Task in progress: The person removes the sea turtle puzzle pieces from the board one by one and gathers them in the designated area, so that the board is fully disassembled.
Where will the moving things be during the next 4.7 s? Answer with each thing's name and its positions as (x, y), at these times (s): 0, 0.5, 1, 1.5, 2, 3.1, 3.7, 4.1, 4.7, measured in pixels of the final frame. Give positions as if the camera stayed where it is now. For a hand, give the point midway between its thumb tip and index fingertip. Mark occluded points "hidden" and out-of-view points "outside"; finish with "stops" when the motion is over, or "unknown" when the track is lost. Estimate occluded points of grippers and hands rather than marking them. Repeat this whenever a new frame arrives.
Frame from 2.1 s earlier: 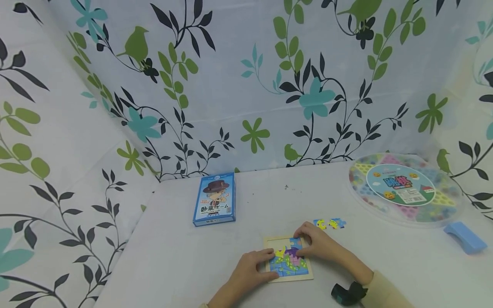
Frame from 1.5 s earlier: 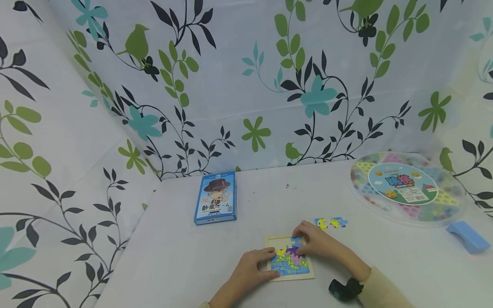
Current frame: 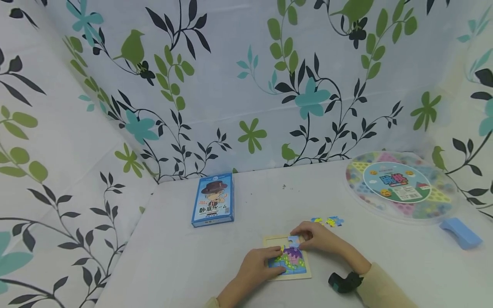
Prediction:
blue corner puzzle piece with purple tab: (293, 241) (293, 242) (293, 242) (294, 241) (294, 241) (296, 238) (324, 228) (342, 221) (350, 219)
right hand: (290, 239) (290, 240) (289, 240) (290, 240) (290, 241) (293, 237) (321, 227) (337, 219) (347, 217)

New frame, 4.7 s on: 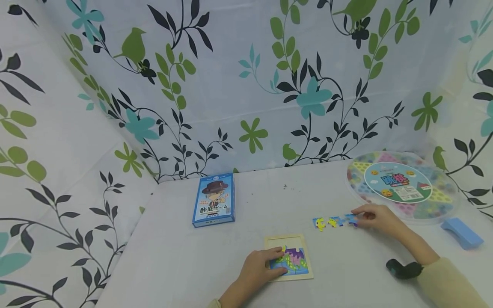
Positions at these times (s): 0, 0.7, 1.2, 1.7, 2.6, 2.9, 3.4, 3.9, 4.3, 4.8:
left hand: (283, 260) (283, 260) (282, 259) (276, 263) (271, 269) (270, 270) (270, 266) stops
right hand: (349, 217) (351, 217) (348, 212) (323, 211) (279, 228) (273, 238) (271, 249) stops

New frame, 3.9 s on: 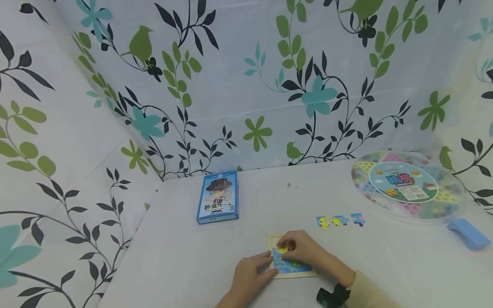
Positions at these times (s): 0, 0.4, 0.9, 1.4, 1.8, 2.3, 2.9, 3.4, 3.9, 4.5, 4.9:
blue and yellow puzzle piece: (280, 253) (279, 254) (280, 253) (280, 252) (280, 252) (279, 253) (279, 253) (279, 252) (279, 252) (281, 249) (293, 246)
right hand: (275, 251) (275, 252) (275, 250) (275, 251) (275, 252) (275, 253) (275, 252) (275, 252) (276, 251) (278, 248) (290, 244)

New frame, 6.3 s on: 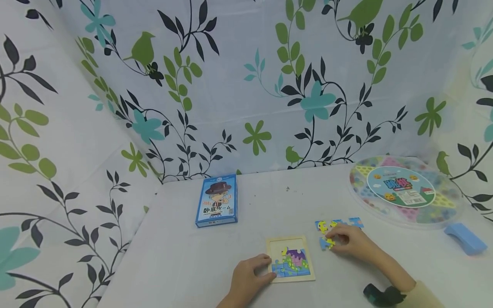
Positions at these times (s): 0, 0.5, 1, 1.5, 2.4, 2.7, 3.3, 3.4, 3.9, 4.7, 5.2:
right hand: (324, 243) (325, 242) (325, 242) (318, 234) (287, 246) (285, 253) stops

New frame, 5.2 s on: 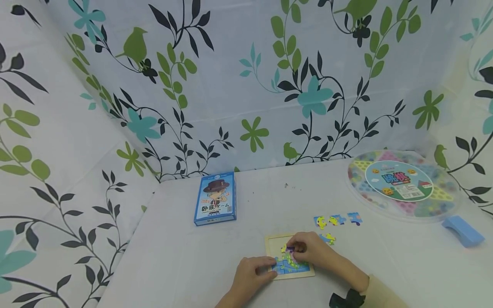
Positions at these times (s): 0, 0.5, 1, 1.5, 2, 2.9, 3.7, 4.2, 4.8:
yellow, green and purple puzzle piece: (288, 252) (289, 252) (289, 252) (289, 251) (289, 252) (312, 243) (340, 236) stops
right hand: (285, 250) (284, 251) (284, 251) (284, 250) (283, 250) (308, 241) (338, 234) stops

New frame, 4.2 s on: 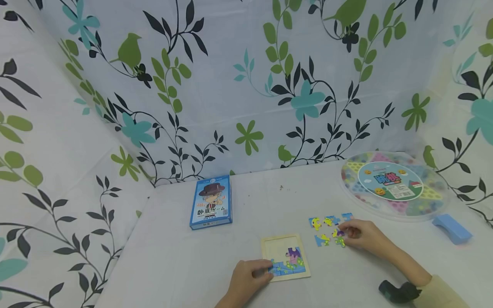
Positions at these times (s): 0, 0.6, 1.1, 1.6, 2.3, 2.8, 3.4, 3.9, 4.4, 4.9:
left hand: (270, 269) (270, 269) (270, 269) (270, 269) (268, 270) (271, 268) (278, 268) (281, 266) (286, 267) (286, 267)
right hand: (336, 234) (335, 234) (334, 230) (320, 222) (293, 241) (291, 252) stops

